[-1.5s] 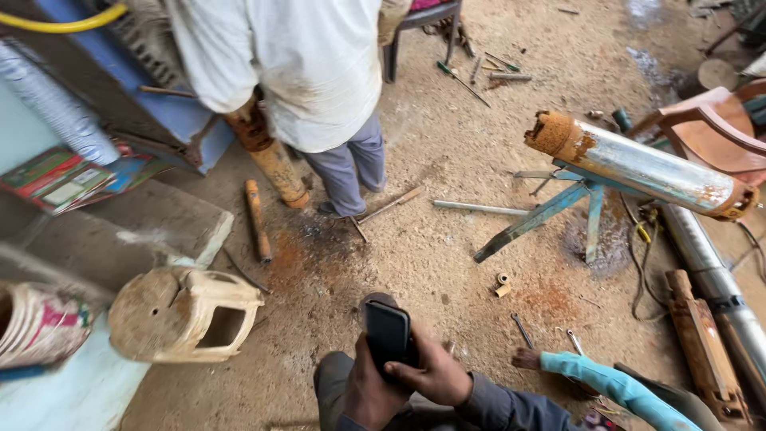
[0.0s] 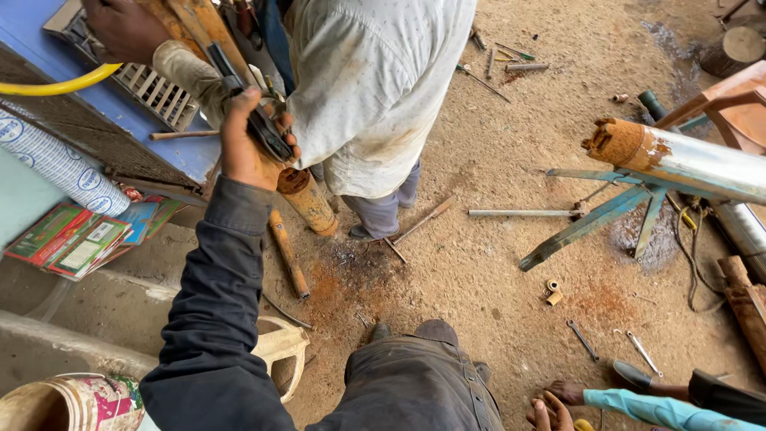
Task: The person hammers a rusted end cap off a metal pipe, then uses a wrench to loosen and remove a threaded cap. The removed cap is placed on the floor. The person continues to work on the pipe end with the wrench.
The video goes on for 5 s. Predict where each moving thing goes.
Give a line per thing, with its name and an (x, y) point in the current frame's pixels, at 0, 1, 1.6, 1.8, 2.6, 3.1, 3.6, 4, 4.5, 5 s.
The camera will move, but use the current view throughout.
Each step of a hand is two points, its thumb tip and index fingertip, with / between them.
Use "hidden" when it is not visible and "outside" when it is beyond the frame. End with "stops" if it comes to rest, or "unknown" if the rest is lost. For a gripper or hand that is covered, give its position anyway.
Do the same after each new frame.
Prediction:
black smartphone: (266, 129) hidden hidden hidden hidden hidden (309, 59) stops
left hand: (253, 90)/(270, 100) (317, 123)/(304, 94) (426, 335)/(433, 305) (457, 338)/(462, 308) (483, 319)/(474, 297) (482, 195)/(465, 185) (451, 210)/(437, 223) (296, 103)/(295, 90) (291, 131)/(275, 120) (298, 127)/(283, 118)
right hand: (537, 379)/(550, 376) (512, 424)/(518, 416) outside outside (587, 404)/(589, 411) (628, 192)/(629, 198) (602, 98)/(599, 99) (493, 58)/(491, 62) (377, 42)/(369, 52) (268, 17)/(271, 55)

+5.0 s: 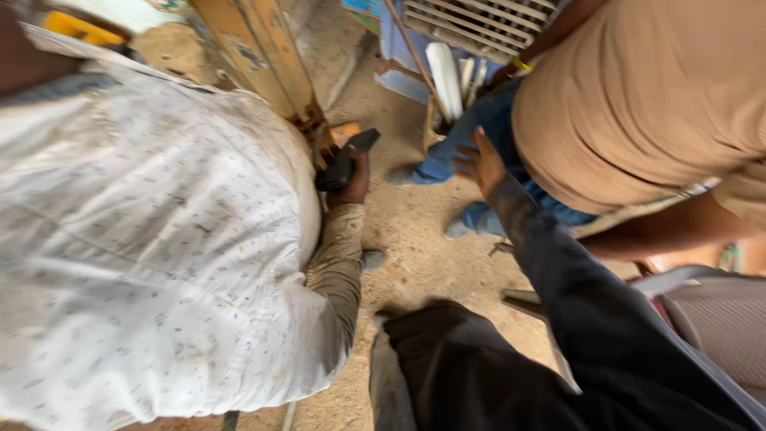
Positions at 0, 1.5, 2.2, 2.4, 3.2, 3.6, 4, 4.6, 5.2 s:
steel hammer with metal handle: hidden hidden (390, 319) outside (207, 416) (158, 313) (81, 416) outside outside
left hand: (319, 147)/(324, 129) (455, 389)/(454, 393) outside outside outside outside outside outside outside
right hand: (479, 118)/(463, 127) (429, 135)/(416, 120) (381, 336)/(357, 337) outside (179, 421)/(179, 430) (129, 328)/(149, 334) outside outside outside

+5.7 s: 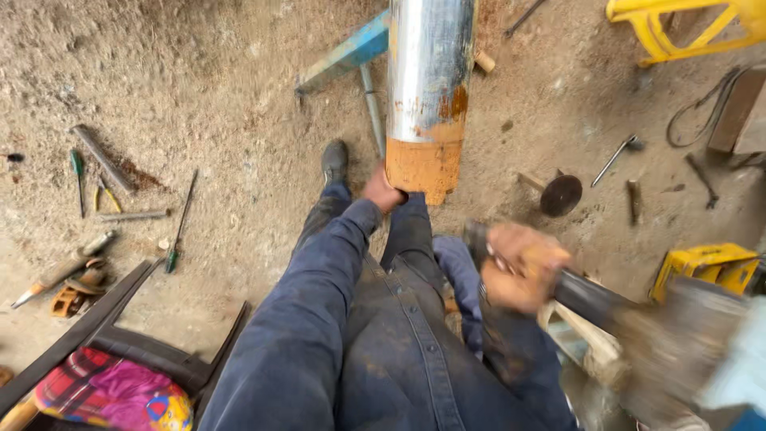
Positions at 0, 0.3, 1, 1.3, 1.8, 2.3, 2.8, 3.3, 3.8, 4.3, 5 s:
steel hammer with metal handle: (604, 305) (551, 231) (612, 287) (611, 219) (620, 208) (604, 228) (648, 225) (649, 269) (614, 276) (485, 256) (320, 197)
left hand: (417, 185)/(412, 149) (419, 187)/(419, 160) (417, 188)/(415, 161) (408, 186)/(410, 172) (396, 186)/(398, 167) (391, 192)/(395, 169) (390, 186)/(389, 169) (396, 187)/(399, 179) (406, 181)/(408, 155) (400, 189)/(387, 156) (343, 203)/(347, 206)
right hand: (506, 242)/(487, 266) (487, 228)/(473, 237) (529, 227)/(511, 245) (550, 230)/(535, 252) (567, 218)/(558, 244) (567, 218)/(557, 246) (588, 217)/(572, 245) (562, 243)/(542, 265) (521, 247)/(509, 260) (461, 241)/(453, 245) (435, 261)/(431, 252)

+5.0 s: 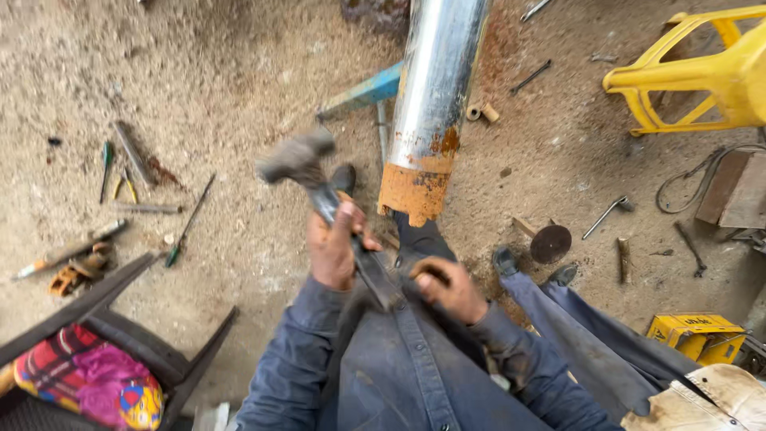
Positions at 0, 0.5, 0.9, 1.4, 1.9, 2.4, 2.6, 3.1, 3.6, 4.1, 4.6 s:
steel hammer with metal handle: (326, 206) (335, 228) (334, 225) (296, 237) (315, 275) (348, 277) (381, 213) (350, 241) (353, 238) (367, 270) (420, 232)
left hand: (344, 214)/(347, 217) (386, 248)/(376, 263) (379, 239)/(377, 247) (368, 240)/(365, 251) (384, 243)/(381, 250) (411, 234)/(405, 244) (423, 232)/(415, 237) (397, 244)/(401, 252) (415, 232)/(414, 233) (411, 226)/(413, 236) (434, 216)/(440, 232)
right hand: (419, 280)/(417, 272) (520, 241)/(516, 244) (528, 241)/(525, 243) (537, 236)/(534, 240) (543, 249)/(540, 252) (517, 193)/(497, 193) (498, 153)/(464, 154) (496, 141)/(455, 148) (495, 139)/(454, 145) (501, 135)/(460, 146) (502, 135)/(459, 143)

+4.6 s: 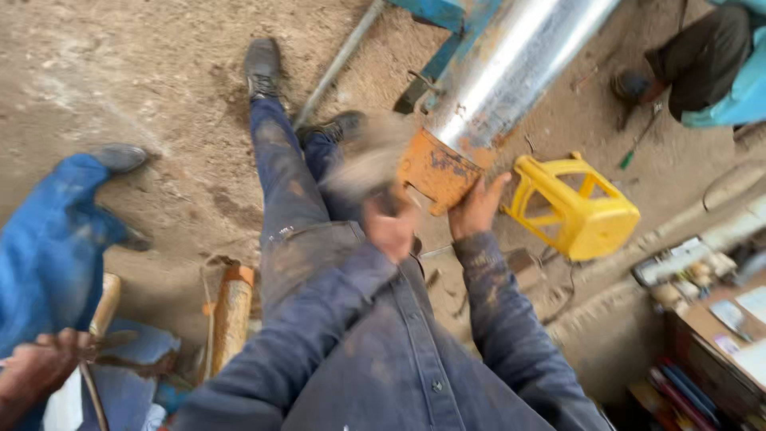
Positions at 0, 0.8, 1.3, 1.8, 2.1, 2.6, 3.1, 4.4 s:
steel hammer with metal handle: (381, 192) (258, 154) (341, 191) (400, 183) (192, 148) (338, 159) (397, 185) (393, 181)
left hand: (409, 187)/(402, 206) (349, 152)/(347, 170) (402, 182)/(401, 189) (392, 179)/(389, 184) (298, 148)/(309, 170) (353, 155)/(353, 169) (352, 166)/(347, 183) (378, 161)/(388, 168)
right hand: (520, 162)/(464, 132) (533, 162)/(482, 131) (525, 164)/(480, 140) (526, 170)/(490, 149) (530, 177)/(484, 154) (525, 180)/(490, 162) (529, 182)/(494, 163) (536, 186)/(502, 170)

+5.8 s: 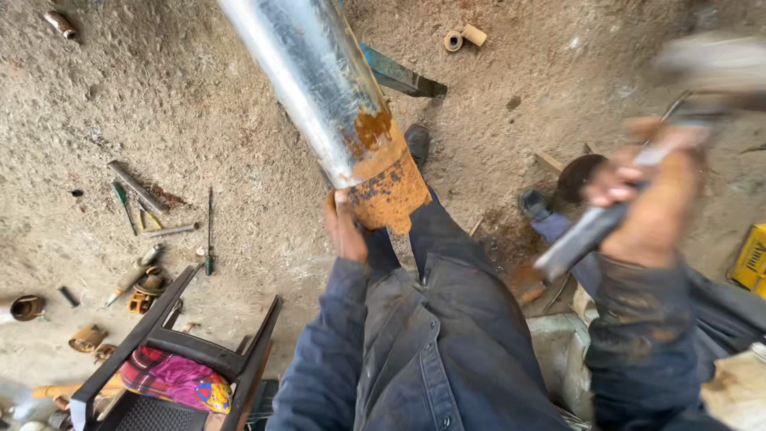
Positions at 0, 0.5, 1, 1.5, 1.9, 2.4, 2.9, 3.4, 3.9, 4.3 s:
steel hammer with metal handle: (658, 156) (637, 180) (599, 186) (527, 205) (558, 223) (485, 237) (406, 247) (413, 244) (459, 217) (469, 285)
left hand: (349, 201)/(342, 186) (314, 204)/(330, 184) (304, 210)/(321, 188) (303, 207)/(317, 185) (301, 202)/(318, 184) (307, 192)/(326, 176) (309, 186)/(325, 172) (295, 188)/(315, 170) (281, 203)/(298, 183) (324, 208)/(327, 182)
right hand: (626, 165)/(608, 161) (623, 164)/(596, 188) (524, 182)/(514, 216) (478, 198)/(478, 223) (491, 209)/(482, 239) (469, 218)/(470, 249) (429, 245)/(432, 274) (407, 245)/(412, 269) (455, 203)/(458, 238) (463, 294)/(456, 309)

